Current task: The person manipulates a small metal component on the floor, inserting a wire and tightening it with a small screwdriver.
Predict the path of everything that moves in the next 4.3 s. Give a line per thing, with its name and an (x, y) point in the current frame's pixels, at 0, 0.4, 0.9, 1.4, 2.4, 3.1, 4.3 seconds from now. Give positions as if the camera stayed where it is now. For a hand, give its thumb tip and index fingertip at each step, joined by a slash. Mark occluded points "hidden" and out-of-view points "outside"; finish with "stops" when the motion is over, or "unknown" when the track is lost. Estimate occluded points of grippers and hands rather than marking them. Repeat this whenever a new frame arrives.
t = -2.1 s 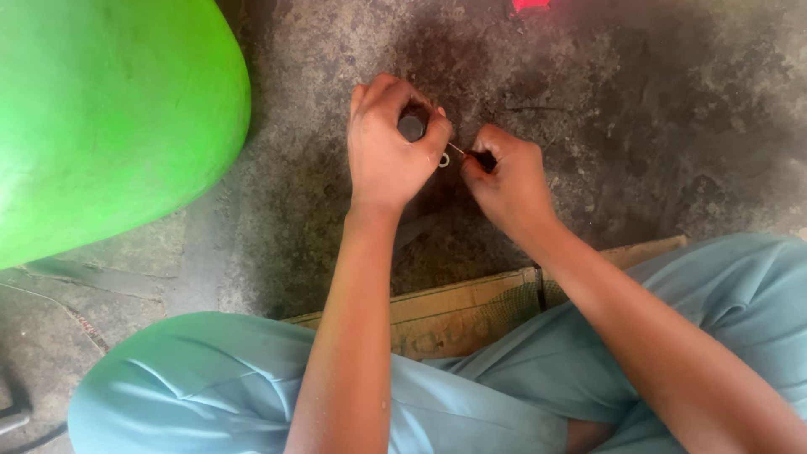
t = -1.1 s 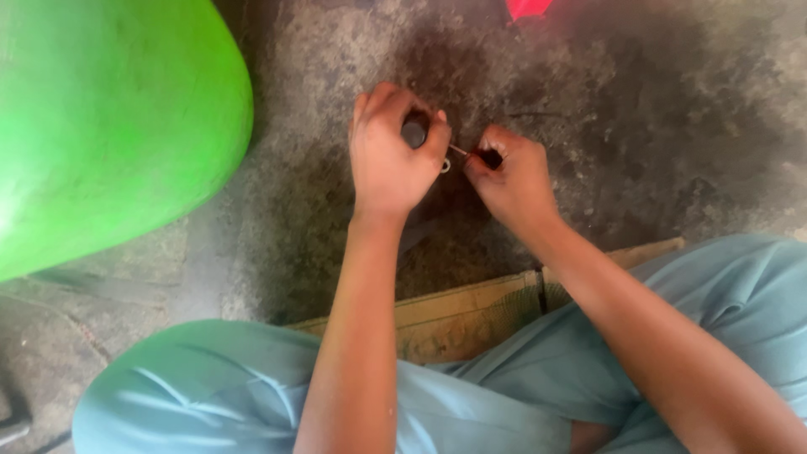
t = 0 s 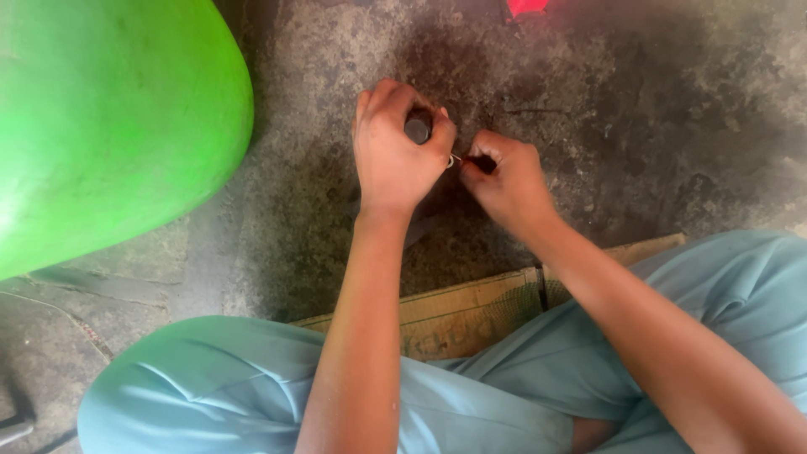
small thin metal screwdriver: (458, 158) (461, 155) (461, 149) (462, 147) (460, 142) stops
right hand: (466, 169)/(480, 164) (471, 163)/(483, 160) (471, 161)/(480, 163) (471, 157)/(484, 156) (464, 153)/(476, 151) (461, 151)/(471, 148) (473, 151)/(480, 140)

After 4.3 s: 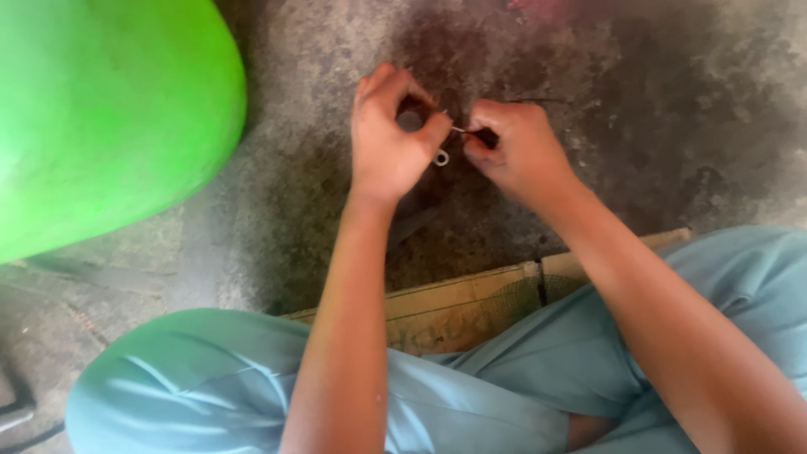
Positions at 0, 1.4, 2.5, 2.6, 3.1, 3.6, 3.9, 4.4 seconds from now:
left hand: (434, 115)/(420, 111) (435, 116)/(419, 116) (429, 114)/(391, 115) (428, 114)/(392, 115) (427, 114)/(392, 115) (423, 115)/(394, 115) (426, 116)/(392, 113) (424, 109)/(391, 107)
right hand: (471, 144)/(478, 132) (472, 153)/(467, 143) (477, 154)/(466, 138) (475, 154)/(465, 141) (475, 144)/(469, 134) (478, 142)/(469, 134) (469, 145)/(464, 135) (479, 136)/(474, 132)

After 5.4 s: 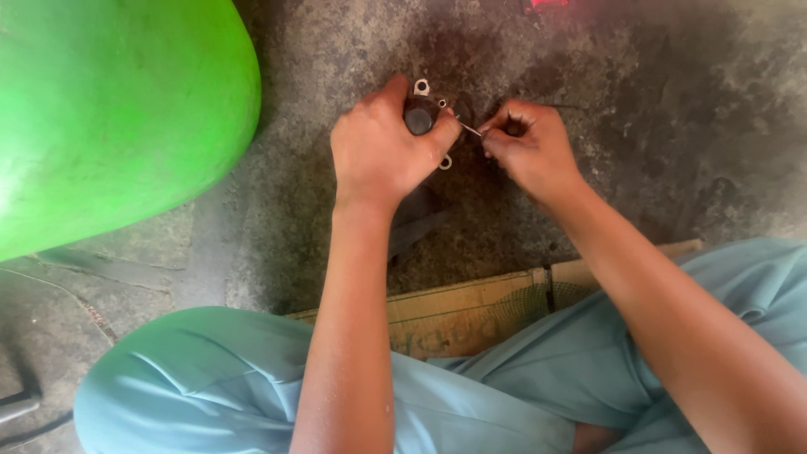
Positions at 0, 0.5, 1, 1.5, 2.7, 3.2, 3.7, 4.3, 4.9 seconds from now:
dark cylindrical metal component with mounting lugs: (424, 120) (421, 120) (424, 120) (424, 123) (446, 121) stops
small thin metal screwdriver: (473, 130) (477, 132) (479, 129) (481, 140) (489, 132) (487, 143) (478, 136) stops
left hand: (447, 112)/(416, 105) (444, 111)/(413, 109) (446, 114)/(417, 106) (444, 114)/(415, 111) (488, 105)/(423, 121) (466, 103)/(428, 115) (462, 103)/(425, 117) stops
right hand: (487, 141)/(485, 135) (490, 138)/(489, 135) (496, 139)/(494, 130) (498, 152)/(500, 142) (500, 138)/(498, 127) (494, 154)/(499, 145) (486, 143)/(492, 132) (490, 154)/(492, 144) (492, 146)/(490, 134)

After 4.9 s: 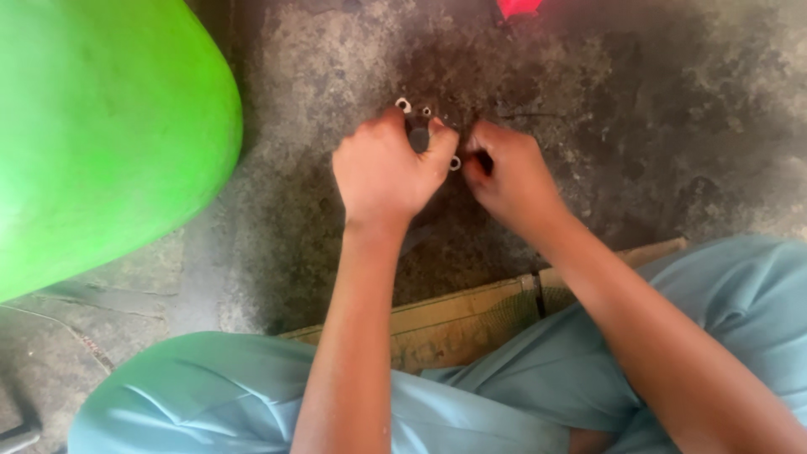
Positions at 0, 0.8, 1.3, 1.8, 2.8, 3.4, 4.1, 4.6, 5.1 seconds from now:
right hand: (474, 161)/(471, 150) (481, 160)/(480, 151) (484, 157)/(482, 155) (481, 159)/(481, 152) (473, 164)/(475, 157) (479, 166)/(480, 157) (478, 175)/(476, 167) (483, 167)/(484, 161) (479, 168)/(483, 164)

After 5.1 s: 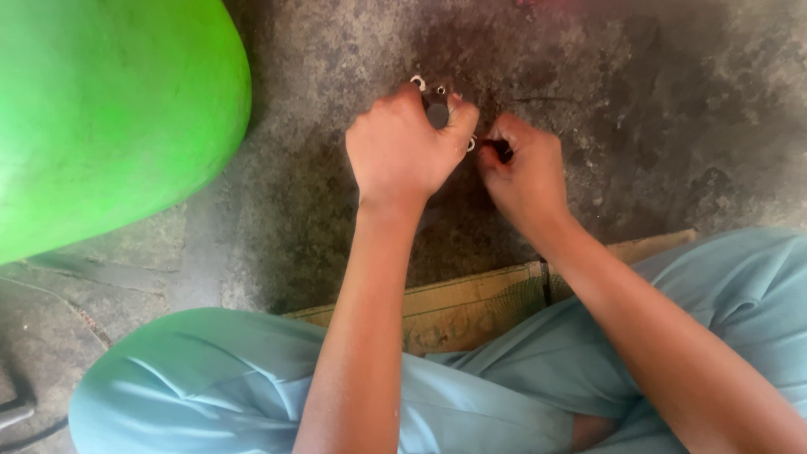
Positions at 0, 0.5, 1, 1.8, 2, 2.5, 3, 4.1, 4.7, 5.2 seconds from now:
dark cylindrical metal component with mounting lugs: (439, 113) (438, 118) (438, 115) (437, 120) (436, 118) (441, 110) (461, 77) (423, 105) (441, 119) (441, 122)
small thin metal screwdriver: (479, 140) (480, 149) (480, 136) (479, 151) (497, 122) (552, 58) (553, 60) (471, 130) (467, 124) (463, 123)
left hand: (454, 97)/(418, 116) (454, 101)/(421, 117) (452, 100)/(423, 115) (451, 102)/(418, 118) (452, 104)/(420, 119) (472, 111)/(421, 93) (467, 130)/(435, 59) (446, 87)/(423, 90) (447, 94)/(423, 71) (429, 100)/(422, 108)
right hand: (489, 152)/(494, 148) (486, 158)/(491, 151) (494, 153)/(492, 144) (488, 161)/(490, 153) (508, 132)/(507, 121) (563, 74)/(567, 73) (563, 76)/(567, 71) (485, 143)/(490, 133) (486, 156)/(472, 129) (482, 166)/(466, 122)

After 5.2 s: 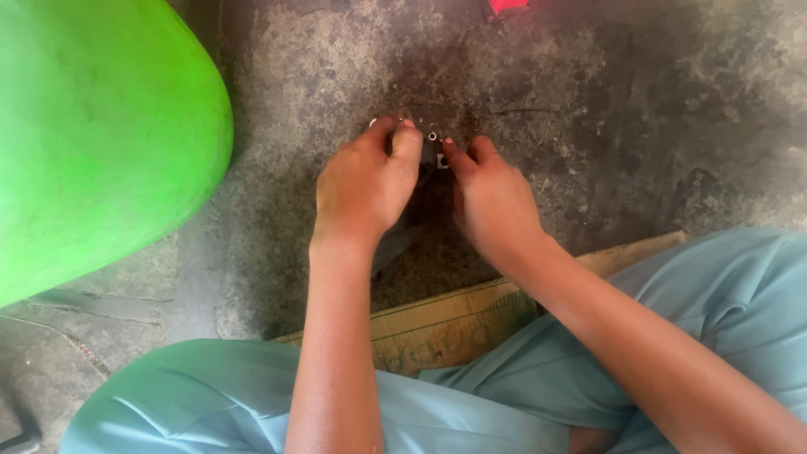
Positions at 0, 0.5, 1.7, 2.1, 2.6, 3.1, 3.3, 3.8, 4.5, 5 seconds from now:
dark cylindrical metal component with mounting lugs: (419, 145) (408, 144) (419, 178) (417, 153) (417, 153) (417, 153) (417, 153) (418, 153) stops
small thin metal screwdriver: (444, 141) hidden (466, 143) (461, 129) (457, 136) (504, 94) (497, 98) (455, 146) (450, 156) (450, 147)
left hand: (404, 125)/(401, 130) (407, 128)/(401, 128) (419, 134)/(391, 146) (427, 136)/(426, 107) (438, 136)/(434, 130) (447, 146)/(459, 133) (452, 143)/(443, 129) (433, 153)/(401, 152) (428, 152)/(433, 145) (429, 151)/(432, 137)
right hand: (466, 183)/(447, 141) (462, 178)/(445, 133) (474, 150)/(471, 139) (478, 136)/(471, 127) (473, 138)/(464, 132) (520, 102)/(511, 95) (506, 110)/(503, 100) (473, 155)/(465, 145) (468, 162)/(460, 149) (471, 161)/(470, 153)

